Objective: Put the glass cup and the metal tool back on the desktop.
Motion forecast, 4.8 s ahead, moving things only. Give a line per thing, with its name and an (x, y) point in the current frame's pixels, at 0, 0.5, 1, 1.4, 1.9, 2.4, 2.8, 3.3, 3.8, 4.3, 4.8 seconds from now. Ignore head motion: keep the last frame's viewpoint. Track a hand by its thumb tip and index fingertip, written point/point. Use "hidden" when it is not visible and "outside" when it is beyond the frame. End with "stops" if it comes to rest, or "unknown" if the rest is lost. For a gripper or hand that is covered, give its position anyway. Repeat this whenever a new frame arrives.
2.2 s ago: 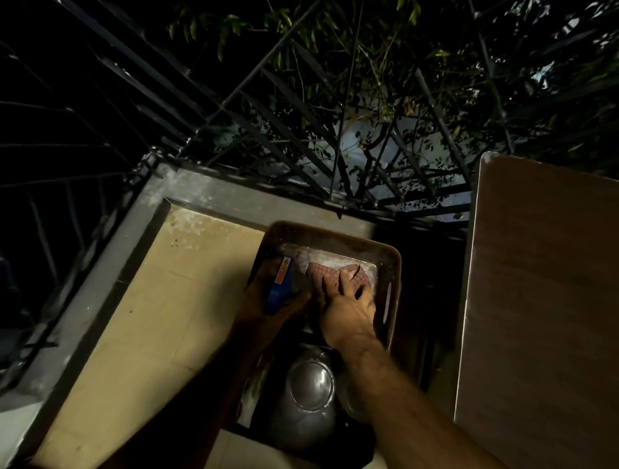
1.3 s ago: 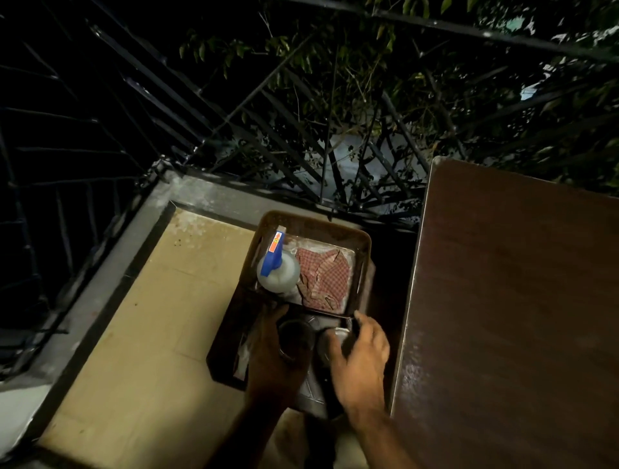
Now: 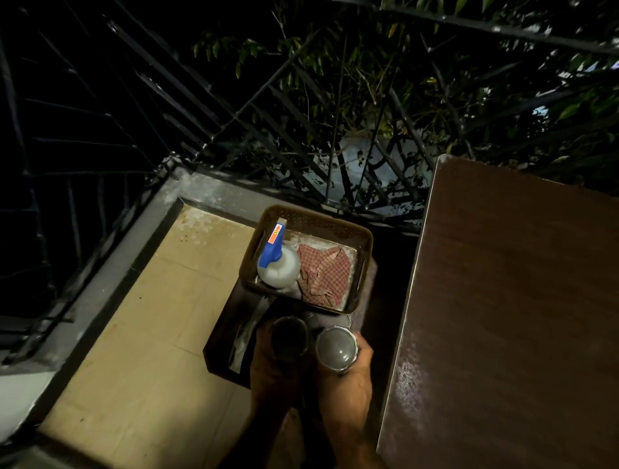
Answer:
clear drinking glass: hidden hidden (409, 297) (617, 327) outside outside outside outside outside outside outside
clear drinking glass: hidden (340, 319) (574, 314) outside outside outside outside outside outside outside outside

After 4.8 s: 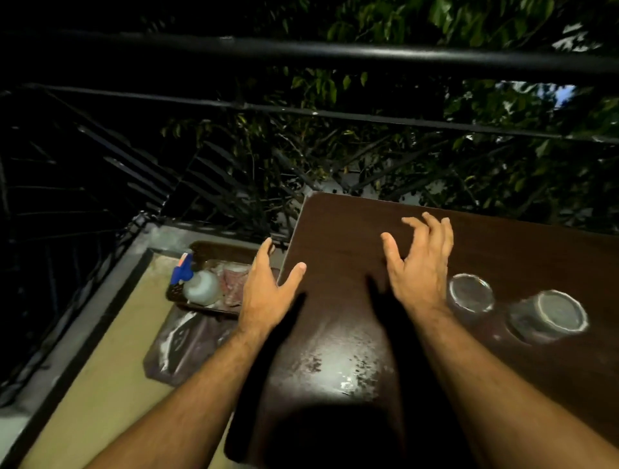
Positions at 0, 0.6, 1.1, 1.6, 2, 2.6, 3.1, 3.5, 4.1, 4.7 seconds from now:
metal napkin holder with napkins: (176, 340) (176, 340) (176, 340) (176, 340) (178, 337) (182, 342) (176, 340) (201, 316) (326, 271) (524, 268)
left hand: (303, 264)/(269, 236) (166, 311)/(131, 298) (130, 324)/(108, 319) (167, 350)/(134, 334) (174, 354)/(153, 329) (162, 358)/(157, 349) (149, 346)/(152, 346) (165, 326)/(189, 295) (267, 269)/(259, 234) (409, 260)/(392, 227)
right hand: (388, 235)/(405, 223) (215, 275)/(233, 260) (170, 299)/(189, 286) (173, 324)/(185, 311) (190, 337)/(181, 312) (194, 335)/(179, 323) (176, 349)/(170, 327) (204, 326)/(207, 306) (334, 286)/(344, 265) (542, 288)/(547, 276)

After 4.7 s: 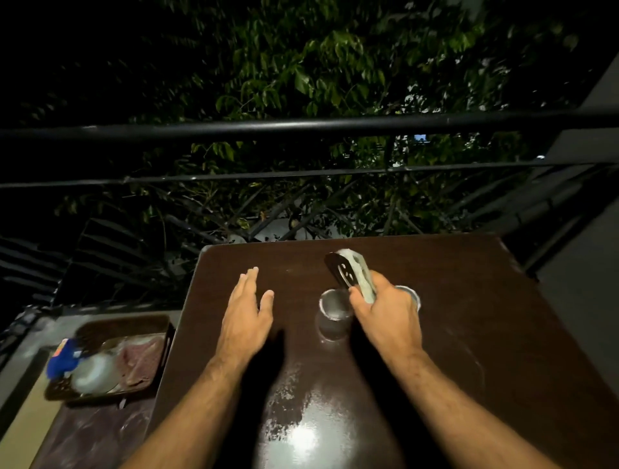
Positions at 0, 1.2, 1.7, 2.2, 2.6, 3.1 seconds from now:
metal napkin holder with napkins: (352, 274) (458, 299) (457, 303) (452, 306) stops
left hand: (270, 289)/(254, 264) (331, 296)/(319, 280) (329, 298)/(319, 280) (326, 304)/(313, 287) (331, 305)/(318, 286) (335, 304)/(323, 284)
right hand: (358, 286)/(365, 276) (454, 313)/(464, 303) (454, 317)/(465, 306) (448, 321)/(460, 311) (445, 321)/(458, 312) (442, 322)/(457, 313)

